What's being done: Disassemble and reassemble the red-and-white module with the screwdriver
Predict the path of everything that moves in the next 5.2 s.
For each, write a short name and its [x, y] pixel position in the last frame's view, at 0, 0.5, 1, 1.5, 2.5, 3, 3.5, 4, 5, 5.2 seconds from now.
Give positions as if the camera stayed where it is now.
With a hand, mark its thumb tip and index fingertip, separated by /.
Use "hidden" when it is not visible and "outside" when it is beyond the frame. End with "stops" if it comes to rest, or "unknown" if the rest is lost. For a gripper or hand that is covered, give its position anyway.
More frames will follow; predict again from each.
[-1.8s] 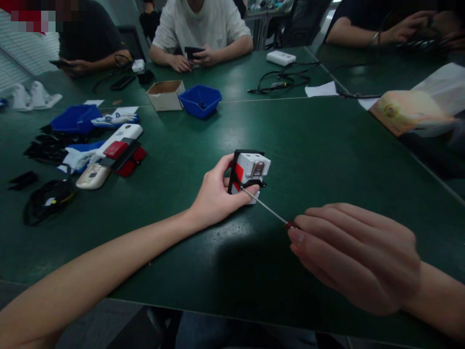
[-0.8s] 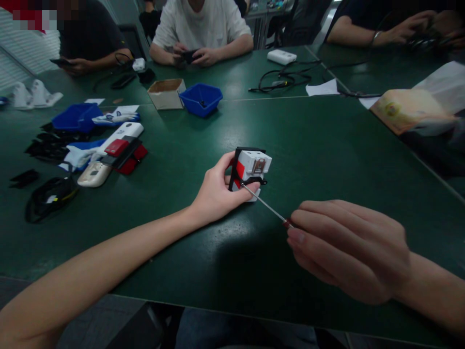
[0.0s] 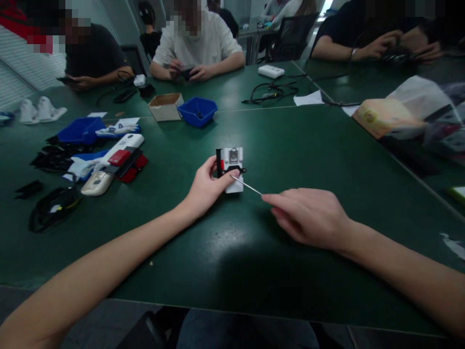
red-and-white module with black bracket: [230, 169] [167, 104] [159, 113] [162, 128] [149, 132] stops
screwdriver: [261, 195] [244, 196] [242, 198] [242, 200] [251, 208] [251, 206] [254, 206] [253, 208] [257, 201] [259, 196]
black rectangular frame plate: [129, 163] hidden hidden hidden [131, 155] [131, 158] [130, 160] [131, 159] [118, 158] [108, 141]
left hand: [241, 172]/[232, 161] [174, 96]/[170, 99] [165, 128]/[150, 108] [167, 137]/[157, 125] [144, 156]/[128, 155] [143, 158]/[124, 158] [141, 160]/[122, 162] [149, 156]/[133, 155] [137, 155]/[117, 153] [127, 142]/[99, 124]
right hand: [276, 208]/[264, 202] [262, 204]/[251, 198] [260, 205]/[249, 200] [261, 205]/[251, 201] [263, 208]/[254, 205] [263, 207]/[255, 205] [264, 207]/[255, 204] [265, 207]/[256, 206] [268, 200]/[259, 197] [267, 195]/[259, 192]

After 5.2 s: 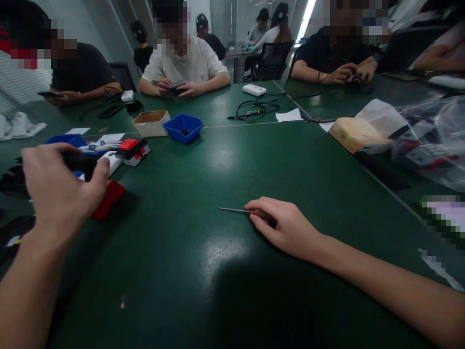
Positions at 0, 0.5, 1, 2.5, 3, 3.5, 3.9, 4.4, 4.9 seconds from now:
screwdriver: [248, 212] [262, 201] [269, 196] [271, 190] stops
black rectangular frame plate: [84, 164] [223, 217] [251, 221] [260, 223] [260, 223] [259, 221] [262, 221] [262, 223] [267, 226]
red module: [107, 198] [107, 198] [107, 198] [104, 198] [112, 191] [122, 182] [205, 207] [228, 220] [247, 226]
left hand: [104, 166]/[74, 147] [228, 243]/[236, 238] [235, 235]/[245, 225] [122, 185]/[100, 190] unknown
right hand: [252, 217]/[244, 213] [262, 206]/[261, 203] [273, 202]/[272, 199] unknown

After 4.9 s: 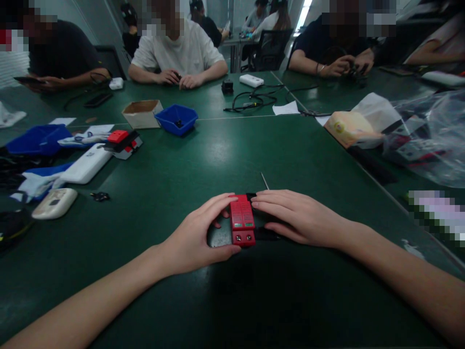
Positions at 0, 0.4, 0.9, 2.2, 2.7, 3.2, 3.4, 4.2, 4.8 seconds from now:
black rectangular frame plate: [262, 219] [264, 220] [262, 218] [269, 218] [271, 217] [273, 218] [274, 218] [271, 218] [269, 234]
small black clip with screws: [100, 197] [100, 197] [100, 197] [100, 197] [100, 197] [100, 197] [122, 199] [222, 212] [220, 221]
left hand: [234, 248]/[238, 199] [237, 246]/[239, 199] [237, 241]/[239, 196] [241, 241]/[244, 197] [241, 246]/[243, 198] [108, 180]/[86, 189] [121, 182]/[109, 191] [218, 225]/[225, 225] [239, 248]/[235, 213]
right hand: [269, 223]/[252, 207] [268, 226]/[254, 211] [265, 227]/[252, 211] [268, 218]/[258, 212] [273, 212]/[266, 210] [276, 211]/[268, 210] [275, 212]/[267, 211] [273, 214]/[264, 214] [265, 224]/[254, 198]

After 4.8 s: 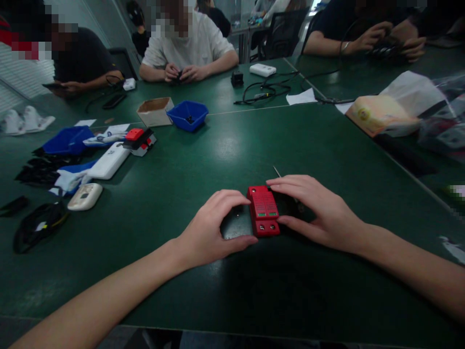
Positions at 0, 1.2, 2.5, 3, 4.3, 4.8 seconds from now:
black rectangular frame plate: [288, 210] [288, 210] [288, 210] [288, 210] [278, 216] [277, 216]
red module: [264, 210] [256, 217] [258, 222] [260, 212] [254, 210] [253, 210]
left hand: [254, 240]/[249, 205] [235, 226]/[240, 204] [236, 224]/[243, 201] [234, 222]/[234, 197] [246, 240]/[250, 189] [243, 235]/[253, 199]
right hand: [280, 217]/[269, 191] [266, 223]/[253, 196] [265, 249]/[258, 217] [257, 241]/[259, 203] [276, 240]/[262, 192] [278, 236]/[263, 191]

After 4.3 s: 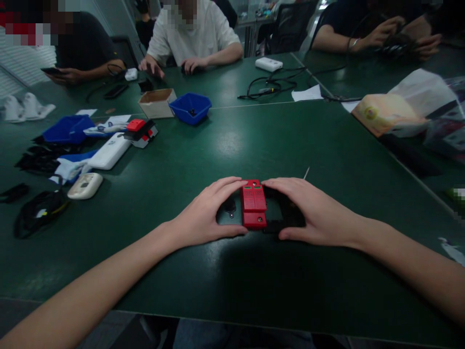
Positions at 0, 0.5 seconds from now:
left hand: [245, 233]/[250, 184] [242, 228]/[253, 194]

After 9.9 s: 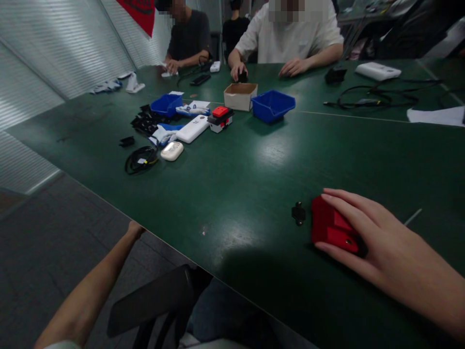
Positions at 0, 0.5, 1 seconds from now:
right hand: [323, 242]/[318, 196] [346, 252]/[353, 186] [353, 211]/[348, 211]

